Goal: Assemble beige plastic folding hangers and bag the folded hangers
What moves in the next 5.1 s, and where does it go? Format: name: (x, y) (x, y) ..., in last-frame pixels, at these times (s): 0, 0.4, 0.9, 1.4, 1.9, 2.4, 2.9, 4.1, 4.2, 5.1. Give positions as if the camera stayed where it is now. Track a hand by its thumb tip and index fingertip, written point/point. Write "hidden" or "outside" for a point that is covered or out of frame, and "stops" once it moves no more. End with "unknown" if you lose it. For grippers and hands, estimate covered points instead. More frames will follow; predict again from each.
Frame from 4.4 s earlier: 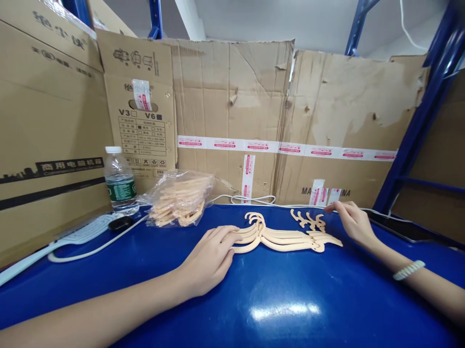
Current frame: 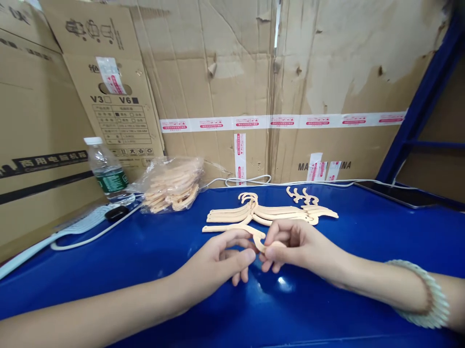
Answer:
beige plastic hanger body: (252, 216) (252, 216) (250, 201) (257, 200) (277, 205) (277, 204) (278, 204) (269, 194) (265, 201) (255, 217)
beige hanger extension arm: (240, 230) (230, 222) (202, 201) (193, 205) (197, 205) (196, 204) (200, 204) (190, 208) (192, 225) (179, 240)
left hand: (260, 253)/(259, 244) (240, 225)/(239, 233) (217, 204)/(211, 210) (209, 208)/(201, 216) (216, 218)/(209, 223) (216, 219)/(213, 222) (217, 221)/(215, 222) (229, 243)/(229, 246) (234, 267)/(240, 271) (236, 274)/(244, 256)
right hand: (262, 255)/(266, 249) (266, 233)/(255, 226) (264, 209)/(260, 200) (274, 215)/(278, 217) (283, 215)/(281, 218) (284, 213)/(281, 214) (285, 213)/(280, 214) (280, 212)/(278, 208) (279, 216)/(276, 213) (274, 226)/(272, 229)

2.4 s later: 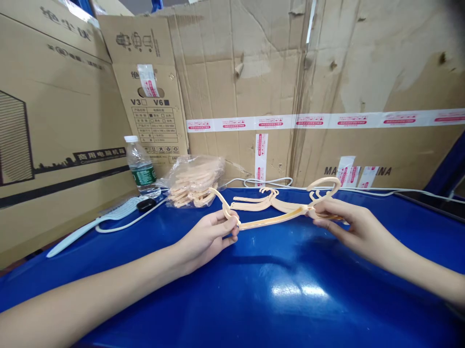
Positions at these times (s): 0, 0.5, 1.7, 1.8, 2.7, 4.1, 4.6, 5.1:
beige plastic hanger body: (307, 209) (308, 209) (296, 197) (291, 204) (278, 220) stops
beige hanger extension arm: (223, 202) (227, 202) (220, 205) (222, 222) (209, 236) stops
beige hanger extension arm: (339, 201) (339, 201) (339, 201) (339, 201) (339, 201) (334, 197) (346, 192) (300, 225)
left hand: (241, 219)/(237, 222) (242, 221)/(240, 222) (253, 245)/(253, 248) (259, 270)/(266, 276) (260, 278)/(268, 260) (255, 273)/(273, 267) (256, 276)/(276, 270) (278, 289)/(289, 261)
right hand: (314, 219)/(310, 220) (315, 219)/(309, 220) (309, 218)/(306, 213) (308, 222)/(303, 218) (300, 232)/(296, 234) (345, 202)/(337, 207) (345, 195)/(338, 195) (305, 227)/(307, 219)

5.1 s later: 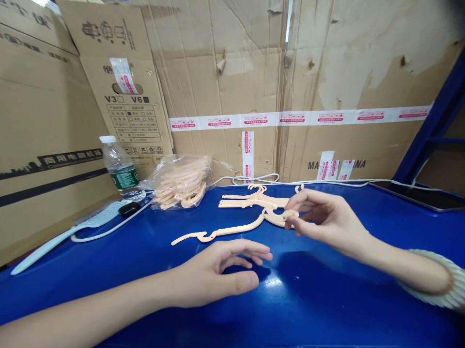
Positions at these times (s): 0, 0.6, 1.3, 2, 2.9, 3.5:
beige plastic hanger body: (259, 200) (259, 200) (262, 202) (272, 195) (273, 195) (267, 193)
beige hanger extension arm: (280, 218) (235, 228) (189, 199) (193, 197) (198, 198) (189, 203)
left hand: (259, 281)/(271, 254) (245, 228)/(243, 242) (219, 206)/(213, 206) (214, 207)/(208, 208) (218, 213)/(212, 215) (210, 215)/(208, 213)
right hand: (285, 220)/(287, 213) (279, 224)/(275, 221) (289, 209)/(293, 211) (296, 200)/(293, 197) (298, 199)/(294, 198) (297, 207)/(290, 205)

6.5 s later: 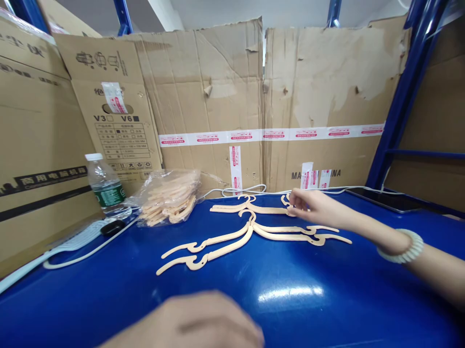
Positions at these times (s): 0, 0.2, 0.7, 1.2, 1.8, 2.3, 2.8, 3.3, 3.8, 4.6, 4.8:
beige plastic hanger body: (248, 206) (248, 206) (248, 206) (248, 206) (248, 206) (248, 206) (247, 207) (247, 204) (260, 193) (260, 203) (259, 203)
beige hanger extension arm: (290, 198) (290, 198) (290, 198) (293, 201) (264, 198) (217, 234) (181, 223) (175, 218) (178, 215) (184, 214) (183, 213)
right hand: (290, 210)/(294, 209) (304, 199)/(304, 201) (302, 204)/(295, 209) (299, 205)/(295, 209) (283, 194)/(283, 194) (262, 230)/(260, 228) (274, 215)/(272, 213) (274, 210)/(276, 212) (282, 204)/(280, 204) stops

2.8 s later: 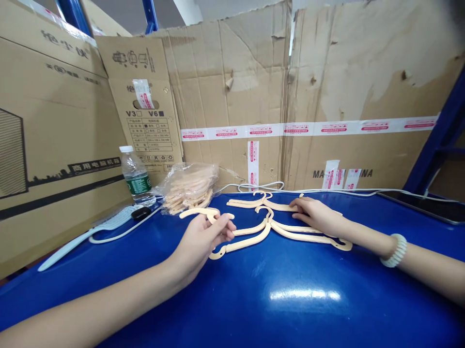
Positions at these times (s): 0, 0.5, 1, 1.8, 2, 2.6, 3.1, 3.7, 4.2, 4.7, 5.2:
beige plastic hanger body: (264, 202) (266, 199) (281, 188) (282, 199) (282, 198) (276, 205) (272, 191) (285, 171) (275, 224) (278, 233) (276, 221)
beige hanger extension arm: (206, 212) (200, 206) (201, 204) (206, 203) (206, 203) (204, 206) (198, 207) (211, 188) (220, 269) (186, 260) (203, 235)
left hand: (234, 213)/(227, 221) (230, 209)/(226, 210) (224, 206)/(218, 208) (223, 211)/(217, 213) (224, 212)/(218, 214) (222, 224)/(219, 218) (220, 213)/(214, 214) (245, 244)/(246, 229) (248, 267)/(266, 245) (247, 266)/(257, 274) (244, 259)/(255, 246)
right hand: (293, 213)/(291, 210) (294, 207)/(296, 210) (305, 202)/(302, 201) (308, 204)/(304, 204) (308, 204)/(303, 203) (308, 208)/(301, 208) (306, 212)/(300, 210) (314, 199)/(313, 199) (319, 240)/(321, 244) (323, 251)/(326, 251) (316, 234)/(320, 231)

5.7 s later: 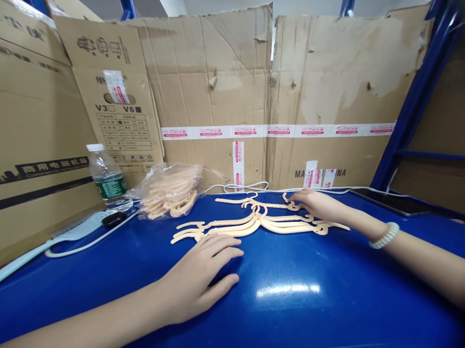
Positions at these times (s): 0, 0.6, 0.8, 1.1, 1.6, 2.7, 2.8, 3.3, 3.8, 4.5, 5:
beige plastic hanger body: (250, 199) (250, 199) (250, 199) (250, 199) (250, 199) (252, 199) (254, 189) (271, 192) (272, 199) (268, 211) (260, 204)
beige hanger extension arm: (287, 199) (289, 199) (290, 197) (290, 196) (250, 208) (205, 222) (201, 220) (180, 219) (186, 215) (186, 220) (185, 220)
left hand: (234, 278)/(247, 259) (238, 279)/(249, 259) (238, 277)/(250, 259) (237, 277)/(250, 260) (248, 272)/(256, 257) (226, 230)/(215, 237) (223, 225)/(215, 234) (216, 219)/(211, 223) (216, 224)/(208, 229) (211, 230)/(202, 230) (207, 237)/(197, 229)
right hand: (302, 203)/(289, 203) (292, 205)/(293, 212) (290, 203)/(291, 211) (290, 196)/(287, 199) (272, 212)/(272, 208) (286, 203)/(287, 206) (290, 198)/(291, 199) (304, 206)/(301, 205) (302, 210)/(300, 209) (299, 211)/(297, 210) (298, 216)/(297, 217)

